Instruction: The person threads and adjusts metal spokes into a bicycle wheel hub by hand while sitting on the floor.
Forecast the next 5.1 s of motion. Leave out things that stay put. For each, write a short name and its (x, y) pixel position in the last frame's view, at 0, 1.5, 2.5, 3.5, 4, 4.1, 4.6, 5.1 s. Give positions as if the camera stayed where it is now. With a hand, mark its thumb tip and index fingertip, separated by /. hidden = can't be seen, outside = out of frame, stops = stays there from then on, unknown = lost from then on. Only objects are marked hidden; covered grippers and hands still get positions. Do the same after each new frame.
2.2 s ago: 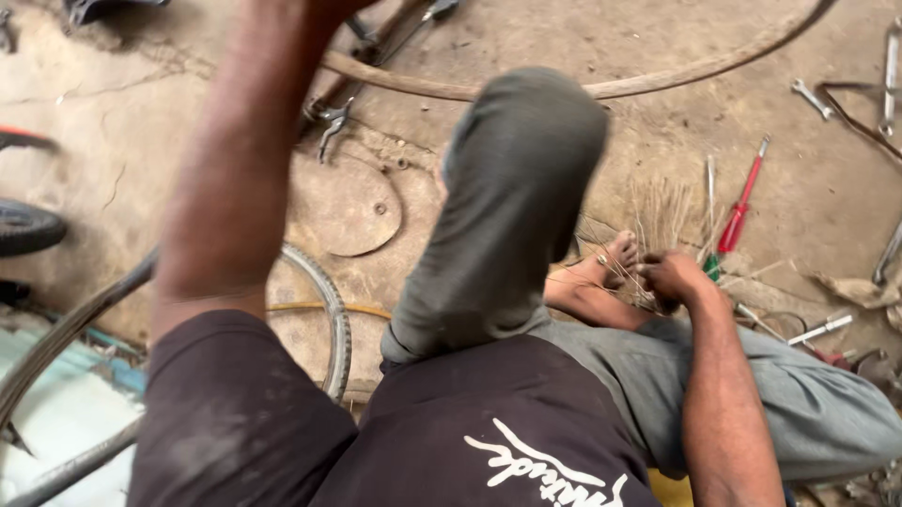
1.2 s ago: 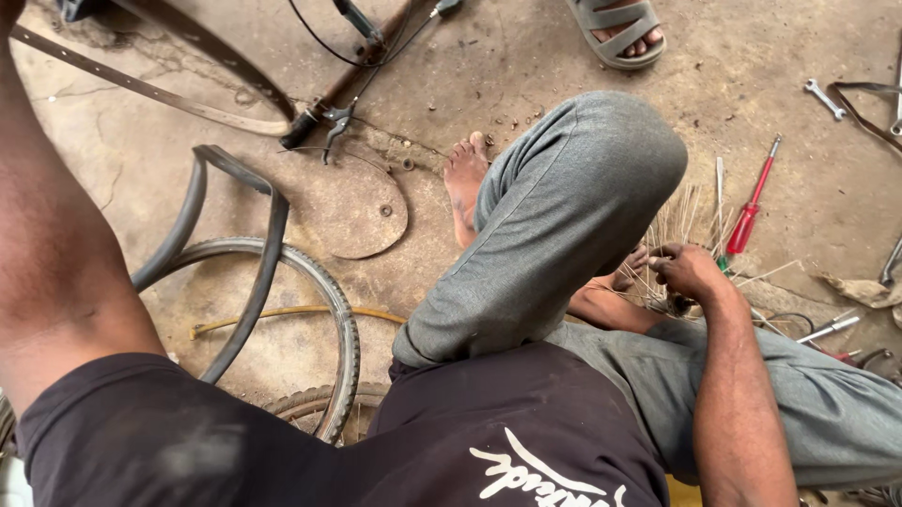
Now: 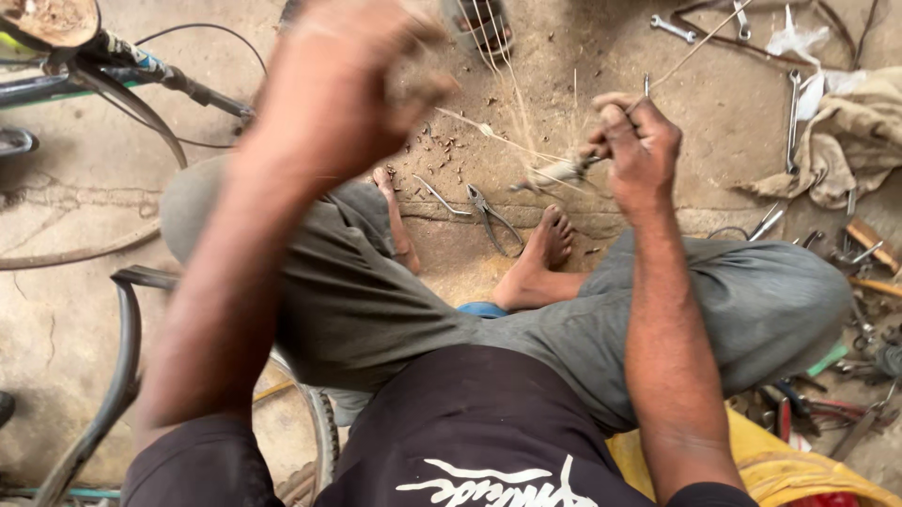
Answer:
wheel hub with metal spokes: (561, 170) (435, 156) (365, 125) (380, 184) (340, 174) (345, 168) (358, 159) (367, 154)
left hand: (436, 91)/(417, 48) (425, 157)/(405, 170) (380, 117)/(355, 131) (367, 155)/(375, 144) (307, 162)/(301, 174) (315, 155)/(309, 168) (322, 155)/(322, 167) (352, 146)/(338, 165)
right hand: (607, 109)/(596, 107) (404, 143)/(391, 147) (369, 20)/outside (390, 228)/(367, 232) (426, 163)/(417, 130) (398, 158)/(387, 122) (376, 127)/(350, 91) (367, 136)/(364, 83)

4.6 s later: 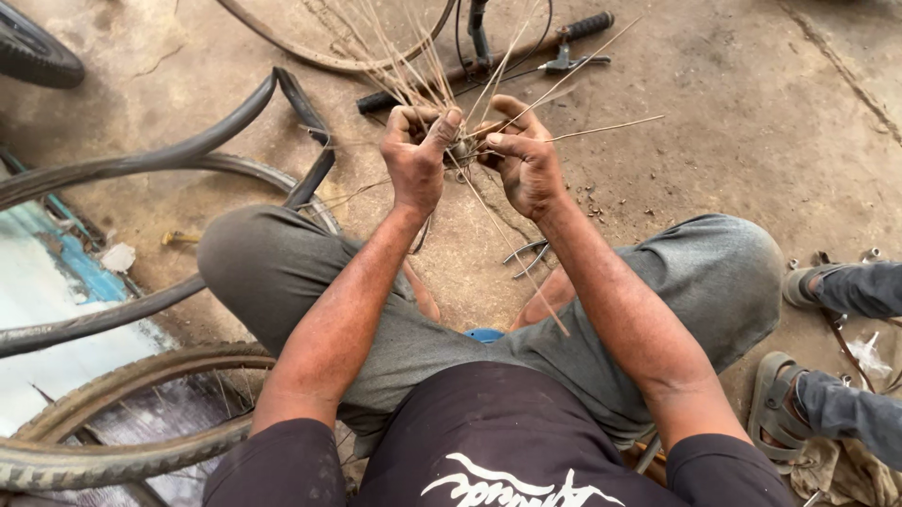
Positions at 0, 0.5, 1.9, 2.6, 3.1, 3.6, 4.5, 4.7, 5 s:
wheel hub with metal spokes: (462, 146) (464, 151) (449, 171) (450, 155) (452, 158) (437, 149) (469, 150) (469, 156) (469, 162)
left hand: (453, 117)/(437, 125) (469, 134)/(445, 135) (449, 136)/(432, 143) (469, 152)/(429, 140) (456, 159)/(432, 142) (446, 139)/(419, 126) (465, 115)/(465, 133) (471, 119)/(476, 130) (475, 125)/(481, 128)
right hand: (495, 141)/(499, 104) (474, 142)/(503, 111) (513, 126)/(532, 91) (495, 148)/(503, 100) (487, 152)/(502, 102) (500, 134)/(498, 131) (497, 144)/(508, 113) (497, 141)/(496, 145) (491, 137)/(489, 138)

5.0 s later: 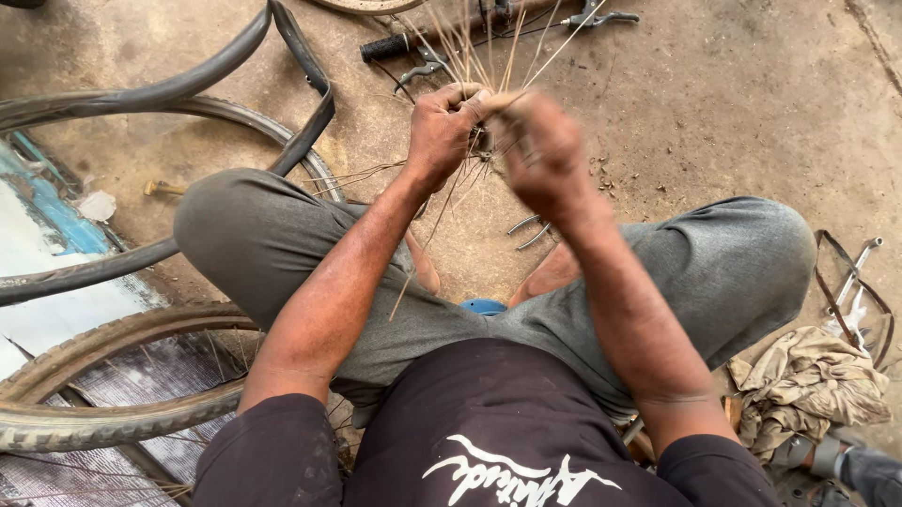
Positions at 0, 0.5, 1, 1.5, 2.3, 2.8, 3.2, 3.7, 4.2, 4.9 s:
wheel hub with metal spokes: (481, 134) (497, 118) (484, 110) (482, 114) (483, 118) (482, 115) (455, 99) (449, 92) (441, 94) (476, 135)
left hand: (489, 94)/(494, 98) (481, 92)/(499, 95) (473, 78)/(488, 82) (472, 82)/(490, 93) (473, 89)/(482, 108) (457, 64)/(474, 88) (422, 50)/(437, 79) (400, 52)/(427, 70) (397, 45)/(421, 71) (450, 79)/(452, 110)
right hand: (507, 108)/(505, 109) (518, 87)/(520, 92) (485, 106)/(495, 120) (501, 109)/(504, 101) (488, 109)/(495, 130) (546, 118)/(546, 132) (488, 143)/(505, 133) (472, 158)/(468, 144) (516, 146)/(509, 141) (637, 59)/(644, 49)

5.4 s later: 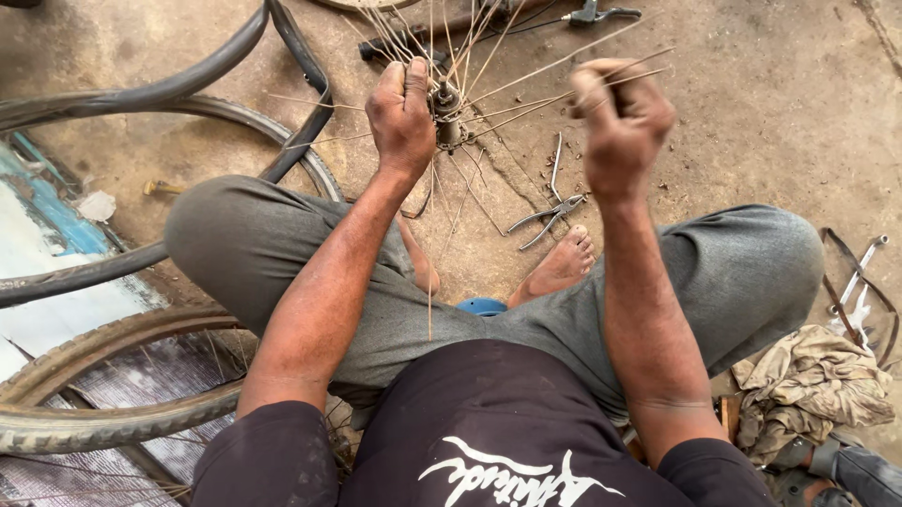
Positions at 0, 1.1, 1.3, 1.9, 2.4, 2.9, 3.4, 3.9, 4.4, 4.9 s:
wheel hub with metal spokes: (447, 115) (470, 134) (463, 124) (430, 105) (438, 118) (411, 107) (474, 135) (472, 149) (481, 156) (489, 157)
left hand: (419, 60)/(421, 100) (450, 72)/(450, 105) (435, 65)/(441, 98) (372, 45)/(396, 73) (384, 51)/(408, 81) (349, 46)/(375, 77) (462, 83)/(447, 117) (478, 95)/(458, 123) (480, 103)/(480, 109) (479, 133)/(478, 133)
right hand: (582, 74)/(576, 79) (532, 77)/(541, 101) (489, 103)/(511, 119) (471, 146)/(466, 140) (466, 147)/(473, 165) (500, 165)/(501, 147) (523, 103)/(545, 43) (496, 95)/(512, 59) (497, 98)/(499, 67) (483, 114)/(482, 90)

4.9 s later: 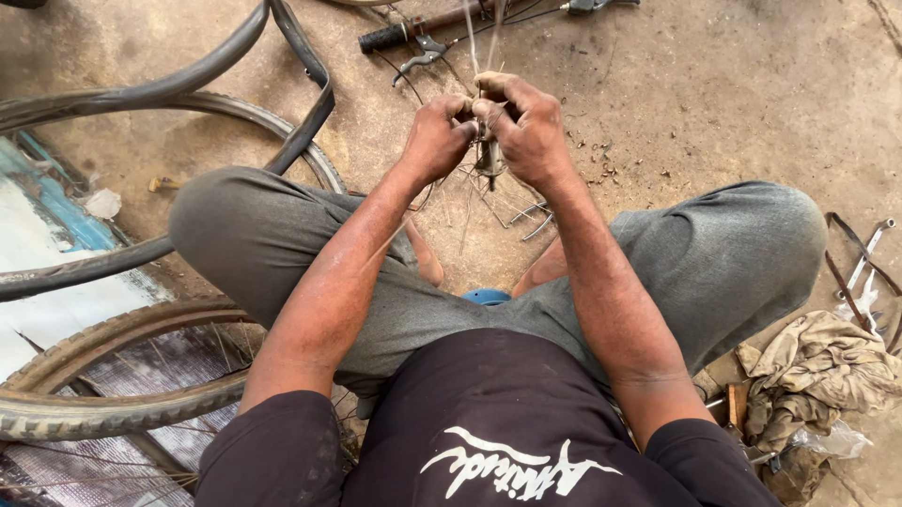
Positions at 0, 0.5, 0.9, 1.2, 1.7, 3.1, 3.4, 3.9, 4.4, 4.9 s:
wheel hub with metal spokes: (488, 148) (502, 139) (523, 133) (542, 137) (529, 118) (495, 55) (512, 54) (476, 47) (466, 22) (489, 53)
left hand: (478, 124)/(476, 124) (471, 143)/(481, 143) (487, 129)/(487, 105) (501, 118)/(489, 138) (509, 127)/(528, 143) (462, 65)/(498, 68) (464, 61)/(506, 73) (427, 54)/(475, 54) (424, 47)/(467, 72) (445, 110)/(516, 125)
right hand: (481, 104)/(479, 80) (497, 89)/(489, 82) (595, 44)/(585, 29) (617, 36)/(604, 20) (589, 45)/(575, 35) (484, 127)/(487, 124) (481, 124)/(475, 114) (476, 139)/(471, 145) (494, 118)/(482, 120) (526, 102)/(525, 100)

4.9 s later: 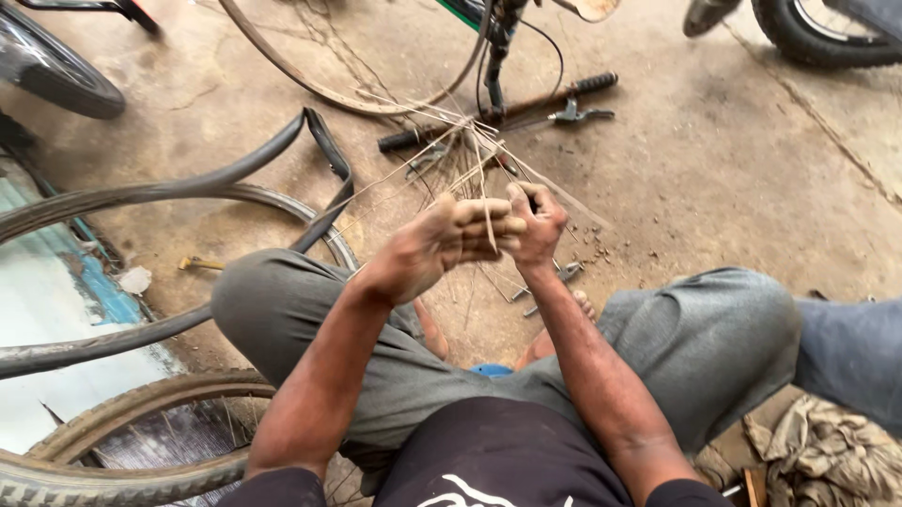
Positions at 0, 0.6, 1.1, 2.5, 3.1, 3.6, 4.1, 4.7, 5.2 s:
wheel hub with metal spokes: (479, 149) (483, 129) (459, 147) (460, 145) (411, 111) (470, 120) (473, 116) (453, 138) (441, 136)
left hand: (441, 200)/(502, 209) (395, 146)/(406, 146) (442, 121)/(448, 154) (481, 110)/(455, 104) (415, 67)/(388, 67) (449, 142)/(454, 92) (445, 145)/(457, 87) (439, 151)/(442, 107) (428, 140)/(438, 107)
right hand: (514, 186)/(513, 184) (536, 175)/(538, 171) (499, 192)/(499, 185) (477, 213)/(456, 209) (454, 184)/(446, 175) (489, 170)/(484, 165) (491, 181)/(489, 185) (489, 162)/(497, 151) (489, 177)/(483, 164)

